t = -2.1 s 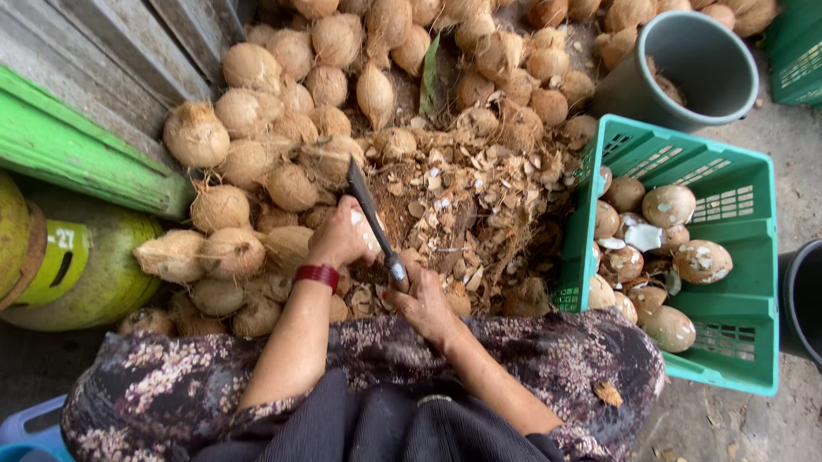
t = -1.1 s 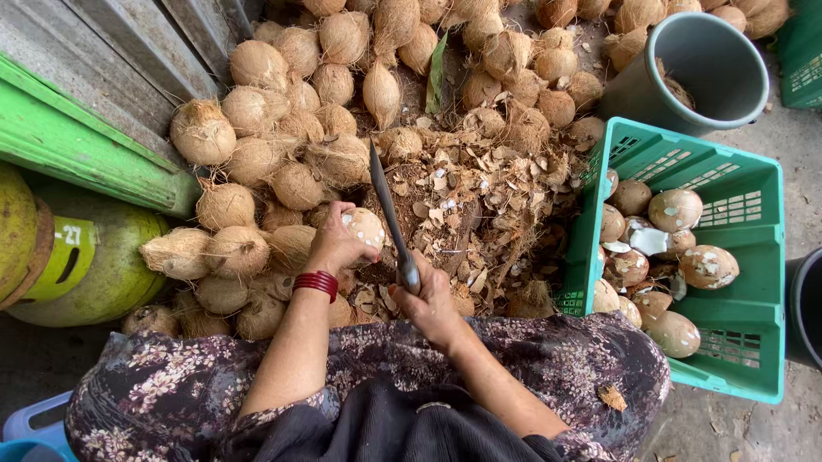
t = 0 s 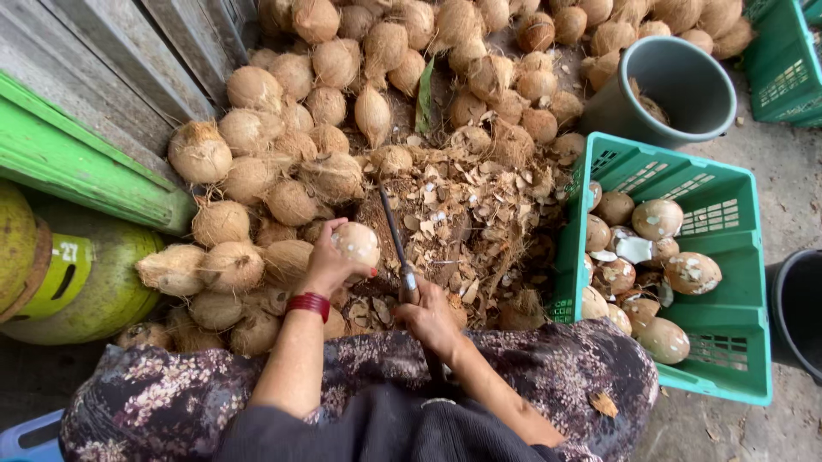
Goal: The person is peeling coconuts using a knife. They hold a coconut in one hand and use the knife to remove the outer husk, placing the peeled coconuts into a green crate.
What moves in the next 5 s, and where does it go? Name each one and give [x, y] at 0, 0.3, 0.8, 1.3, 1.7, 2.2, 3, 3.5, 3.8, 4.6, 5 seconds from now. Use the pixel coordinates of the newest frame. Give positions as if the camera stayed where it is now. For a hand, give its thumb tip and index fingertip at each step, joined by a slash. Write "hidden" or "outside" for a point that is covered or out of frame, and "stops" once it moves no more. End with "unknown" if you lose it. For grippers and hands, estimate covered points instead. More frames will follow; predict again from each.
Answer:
cleaver knife with wooden handle: [402, 259] [402, 264] [401, 267] [393, 258] [406, 262] [416, 253] [408, 235] [423, 233] [405, 242] [398, 270] [371, 247]
pale coconut with white patches: [356, 246] [357, 237] [349, 244] [356, 247] [358, 244] [359, 241] [362, 236] [363, 238] [356, 233] [353, 234] [364, 232]
left hand: [375, 268]/[349, 216] [375, 265]/[348, 216] [360, 275]/[348, 217] [372, 277]/[349, 218] [366, 275]/[353, 217] [368, 269]/[356, 215] [377, 266]/[346, 215] [378, 261]/[349, 214] [378, 260]/[340, 212] [369, 269]/[351, 208] [361, 266]/[358, 220]
right hand: [404, 308]/[404, 302] [390, 304]/[394, 299] [403, 302]/[404, 298] [396, 302]/[399, 296] [402, 303]/[403, 302] [408, 297]/[415, 292] [403, 290]/[408, 288] [401, 277]/[414, 280] [401, 291]/[404, 287] [393, 308]/[396, 305] [397, 296]/[396, 290]

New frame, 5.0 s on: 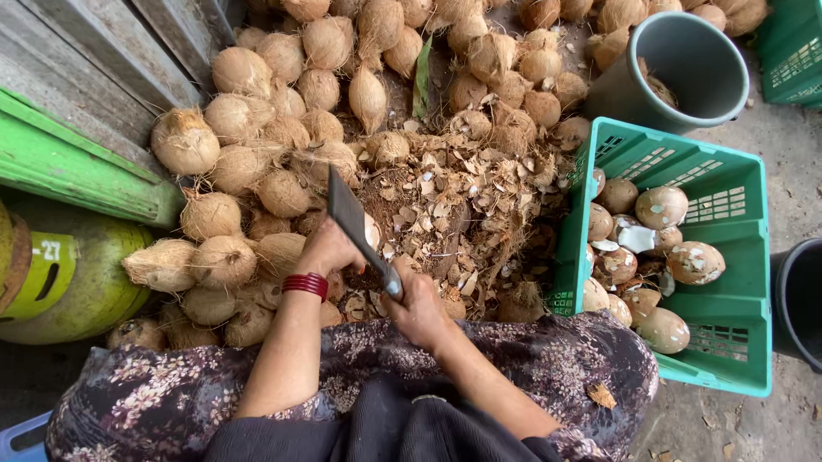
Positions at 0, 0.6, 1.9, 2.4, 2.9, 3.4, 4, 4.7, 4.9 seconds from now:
cleaver knife with wooden handle: [370, 250] [401, 265] [400, 265] [395, 267] [411, 267] [380, 256] [386, 260] [390, 268] [384, 264]
left hand: [360, 269]/[356, 222] [370, 271]/[358, 213] [367, 264]/[336, 202] [372, 276]/[351, 219] [382, 275]/[345, 218] [368, 268]/[342, 220] [365, 271]/[349, 220] stops
right hand: [396, 299]/[395, 294] [396, 303]/[395, 294] [396, 312]/[401, 304] [393, 305]/[395, 301] [407, 304]/[401, 288] [393, 313]/[395, 306] [398, 307]/[393, 300] [388, 304]/[393, 301] [388, 315]/[389, 304]

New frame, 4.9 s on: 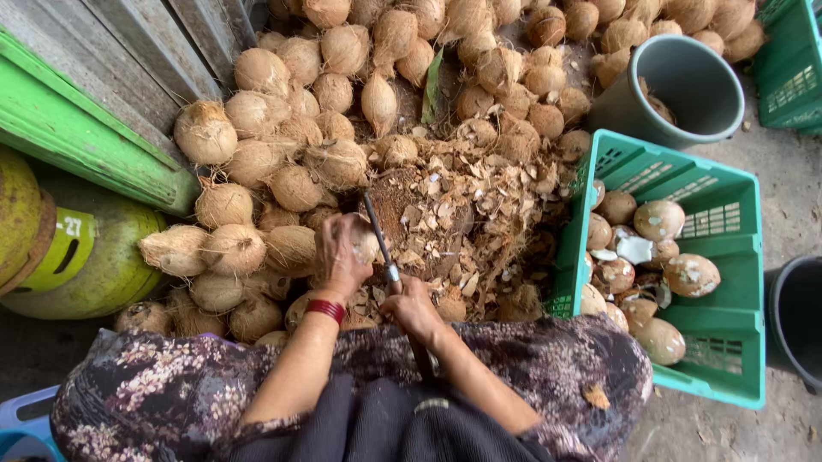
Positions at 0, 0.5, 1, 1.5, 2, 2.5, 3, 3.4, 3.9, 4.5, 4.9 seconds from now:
cleaver knife with wooden handle: [388, 259] [404, 265] [386, 269] [396, 237] [420, 260] [416, 269] [404, 274] [409, 266] [384, 265] [397, 263] [399, 266]
pale coconut with white patches: [358, 241] [354, 240] [358, 242] [365, 237] [338, 235] [359, 249] [358, 250] [347, 251] [488, 239] [647, 312] [647, 312]
left hand: [368, 268]/[356, 221] [365, 272]/[359, 219] [355, 255]/[346, 213] [352, 261]/[357, 219] [357, 255]/[316, 221] [362, 243]/[365, 225] [367, 272]/[351, 228] [356, 271]/[342, 227] [489, 242]/[488, 220] [371, 224]/[362, 206] [343, 267]/[342, 257]
right hand: [391, 310]/[392, 298] [398, 310]/[402, 310] [384, 302]/[386, 294] [392, 298]/[393, 287] [407, 295]/[411, 293] [406, 308]/[411, 304] [403, 312]/[400, 305] [406, 302]/[409, 299] [395, 301]/[391, 298] [413, 294]/[409, 290] [417, 297]/[413, 296]

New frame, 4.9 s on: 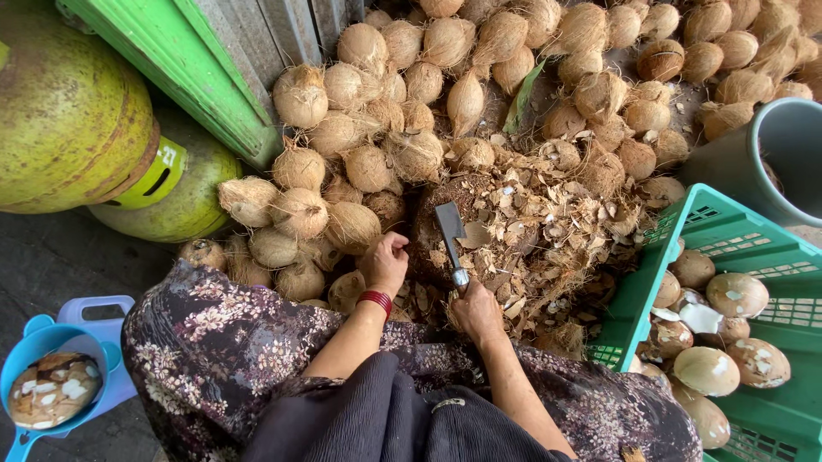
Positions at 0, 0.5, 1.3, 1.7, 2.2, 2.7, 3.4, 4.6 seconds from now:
cleaver knife with wooden handle: [456, 263] [452, 265] [541, 259] [495, 265] [480, 277] [470, 273] [466, 263] [517, 216]
pointed coconut with fibrous husk: [352, 227] [346, 226] [393, 194] [436, 239] [445, 239] [437, 234] [439, 225] [431, 223]
left hand: [402, 252]/[403, 242] [376, 222]/[336, 231] [361, 206]/[392, 188] [427, 245]/[420, 202] [448, 262]/[435, 210] [436, 254]/[432, 202] [440, 248]/[425, 201] [438, 229]/[430, 194]
right hand: [468, 298]/[463, 296] [459, 308]/[456, 302] [516, 289]/[516, 290] [480, 295]/[482, 296] [458, 305]/[462, 301] [455, 304]/[459, 301] [455, 306]/[455, 301] [443, 234]/[453, 234]

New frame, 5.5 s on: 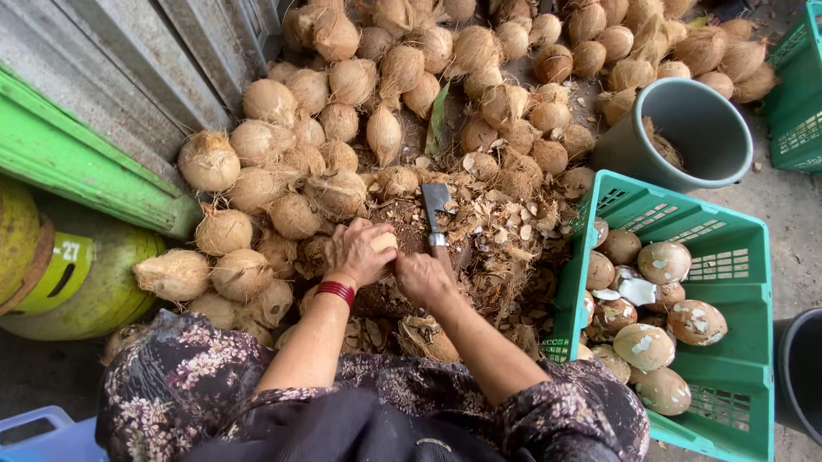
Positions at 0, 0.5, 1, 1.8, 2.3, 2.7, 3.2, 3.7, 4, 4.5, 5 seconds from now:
cleaver knife with wooden handle: [437, 234] [437, 234] [438, 232] [403, 288] [386, 285] [425, 285] [456, 252] [398, 271] [391, 296] [396, 250] [404, 280]
pointed coconut with fibrous husk: [375, 246] [376, 250] [363, 254] [337, 259] [331, 269] [324, 253] [353, 253] [355, 242] [347, 263] [343, 257] [341, 247]
left hand: [391, 253]/[388, 232] [390, 255]/[389, 239] [373, 239]/[347, 223] [311, 248]/[291, 275] [305, 256]/[306, 272] [311, 238]/[295, 243] [369, 281]/[347, 229] [370, 265]/[351, 226] [370, 275]/[353, 233] [362, 280]/[336, 236] [365, 267]/[329, 224]
right hand: [400, 264]/[406, 269] [397, 280]/[396, 282] [451, 275]/[452, 257] [384, 314]/[382, 315] [370, 318]/[374, 320] [425, 321]/[425, 317] [413, 308]/[422, 316] [405, 332]/[414, 323] [390, 329]/[389, 331] [399, 305]/[412, 305] [397, 324]/[403, 318]

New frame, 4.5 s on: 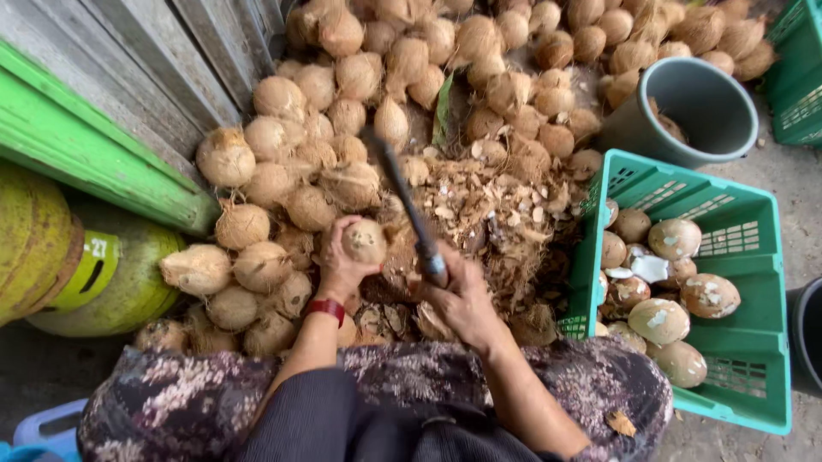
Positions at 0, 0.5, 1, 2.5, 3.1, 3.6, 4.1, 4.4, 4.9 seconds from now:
cleaver knife with wooden handle: [419, 231] [424, 262] [448, 241] [441, 262] [421, 273] [454, 254] [425, 275] stops
pointed coconut with fibrous husk: [362, 243] [362, 232] [384, 235] [382, 241] [357, 238] [364, 246] [376, 247] [384, 243] [383, 246]
left hand: [382, 264]/[356, 221] [385, 251]/[348, 210] [407, 258]/[385, 216] [400, 263]/[375, 221] [368, 232]/[346, 217] [383, 271]/[356, 213] [393, 273]/[367, 216] [404, 275]/[380, 219] [397, 276]/[380, 219]
right hand: [422, 285]/[434, 284] [418, 305]/[424, 299] [432, 298]/[443, 299] [428, 303]/[431, 300] [423, 315]/[424, 311] [447, 299]/[447, 294] [419, 321]/[424, 316] stops

